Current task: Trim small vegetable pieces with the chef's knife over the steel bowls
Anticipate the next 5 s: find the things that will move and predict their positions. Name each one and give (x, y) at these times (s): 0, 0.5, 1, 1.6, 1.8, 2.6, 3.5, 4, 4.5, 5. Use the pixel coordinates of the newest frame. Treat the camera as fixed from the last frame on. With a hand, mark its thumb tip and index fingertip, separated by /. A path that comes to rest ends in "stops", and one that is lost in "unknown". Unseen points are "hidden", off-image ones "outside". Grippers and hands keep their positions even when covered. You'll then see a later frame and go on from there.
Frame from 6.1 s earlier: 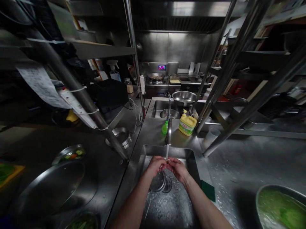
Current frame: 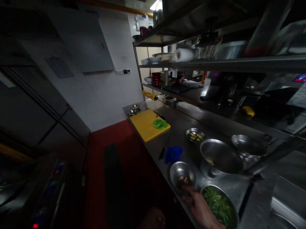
chef's knife with black handle: (164, 148) (164, 148) (167, 142) (162, 147) (163, 145) (165, 131) (166, 124) (165, 123) (168, 124) (168, 124)
small brown-skinned white vegetable piece: hidden (146, 148) (150, 138) (154, 127) (154, 123) (154, 131) (150, 124) (151, 123) stops
left hand: (171, 216)/(168, 218) (148, 149)/(150, 148) unknown
right hand: (186, 198)/(181, 189) (160, 160)/(161, 156) (162, 150)/(165, 146) (149, 150)/(153, 149) (154, 146)/(154, 149) (150, 130)/(155, 131) (148, 126)/(150, 130) (148, 123)/(151, 124) (151, 125)/(154, 128) (150, 124)/(153, 125)

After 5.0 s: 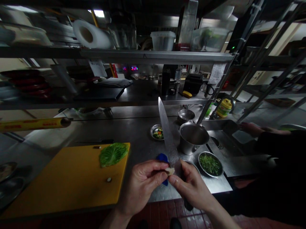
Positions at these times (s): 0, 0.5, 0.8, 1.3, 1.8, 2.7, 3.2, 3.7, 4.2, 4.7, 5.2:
small brown-skinned white vegetable piece: (170, 171) (172, 170) (174, 171) (173, 174) (174, 172) (174, 171) (175, 169) (175, 170) (175, 167) (176, 164) (174, 164)
left hand: (169, 173)/(170, 170) (170, 171)/(172, 170) (172, 172)/(173, 172) (173, 178)/(174, 173) (173, 175)/(173, 172) (172, 175)/(172, 169) (173, 173)/(173, 169) (174, 178)/(173, 169) (173, 171)/(171, 165) (175, 168)/(174, 164) (173, 167)/(171, 163)
right hand: (168, 178)/(167, 173) (171, 176)/(172, 176) (172, 176)/(174, 178) (172, 182)/(169, 179) (173, 178)/(173, 179) (173, 178)/(171, 178) (174, 175)/(173, 176) (174, 175)/(173, 181) (172, 172)/(171, 176) (174, 169)/(173, 174) (172, 169)/(172, 175)

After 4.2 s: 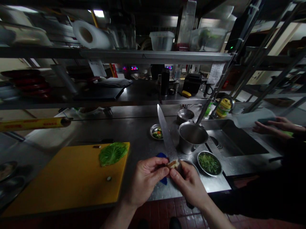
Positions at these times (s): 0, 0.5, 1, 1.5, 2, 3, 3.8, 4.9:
small brown-skinned white vegetable piece: (173, 165) (174, 162) (172, 162) (173, 162) (171, 163) (173, 160) (170, 160) (169, 159)
left hand: (170, 169)/(169, 164) (173, 166)/(172, 162) (171, 165)/(170, 161) (171, 164)/(170, 162) (170, 166)/(170, 161) (171, 161)/(170, 158) (170, 162)/(169, 157) (169, 161)/(172, 158)
right hand: (170, 170)/(169, 174) (172, 167)/(171, 172) (170, 167)/(170, 173) (170, 168)/(168, 172) (172, 166)/(170, 176) (171, 163)/(169, 166) (169, 164)/(168, 170) (169, 163)/(167, 169)

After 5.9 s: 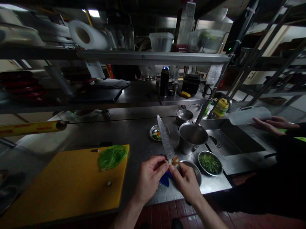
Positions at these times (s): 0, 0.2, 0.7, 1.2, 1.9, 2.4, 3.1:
chef's knife with black handle: (169, 150) (172, 145) (183, 129) (199, 121) (207, 125) (209, 127) (210, 130)
small brown-skinned white vegetable piece: (171, 162) (157, 159) (154, 154) (184, 146) (193, 147) (186, 159) (188, 170)
left hand: (169, 163)/(170, 160) (159, 161)/(158, 153) (155, 157)/(155, 150) (183, 148)/(184, 144) (192, 148)/(194, 146) (186, 162)/(188, 160) (181, 170)/(183, 166)
right hand: (170, 166)/(169, 172) (172, 160)/(176, 171) (186, 136)/(188, 148) (202, 121)/(206, 134) (210, 126)/(212, 136) (213, 129)/(215, 140) (213, 131)/(216, 142)

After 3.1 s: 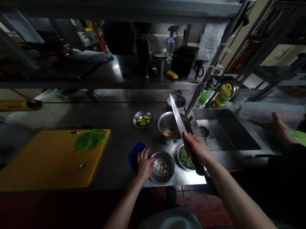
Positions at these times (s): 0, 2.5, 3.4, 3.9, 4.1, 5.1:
chef's knife with black handle: (182, 128) (134, 133) (155, 135) (157, 133) (159, 133) (160, 135)
small brown-skinned white vegetable piece: (81, 166) (118, 146) (151, 151) (154, 152) (155, 151) (159, 150)
left hand: (151, 163)/(155, 160) (110, 149)/(114, 142) (149, 155)/(151, 148) (153, 157)/(155, 150) (153, 158)/(155, 150) (160, 157)/(161, 150)
right hand: (184, 131)/(187, 144) (132, 141)/(142, 147) (150, 162)/(151, 155) (154, 159)/(155, 159) (155, 159)/(157, 159) (160, 158)/(164, 160)

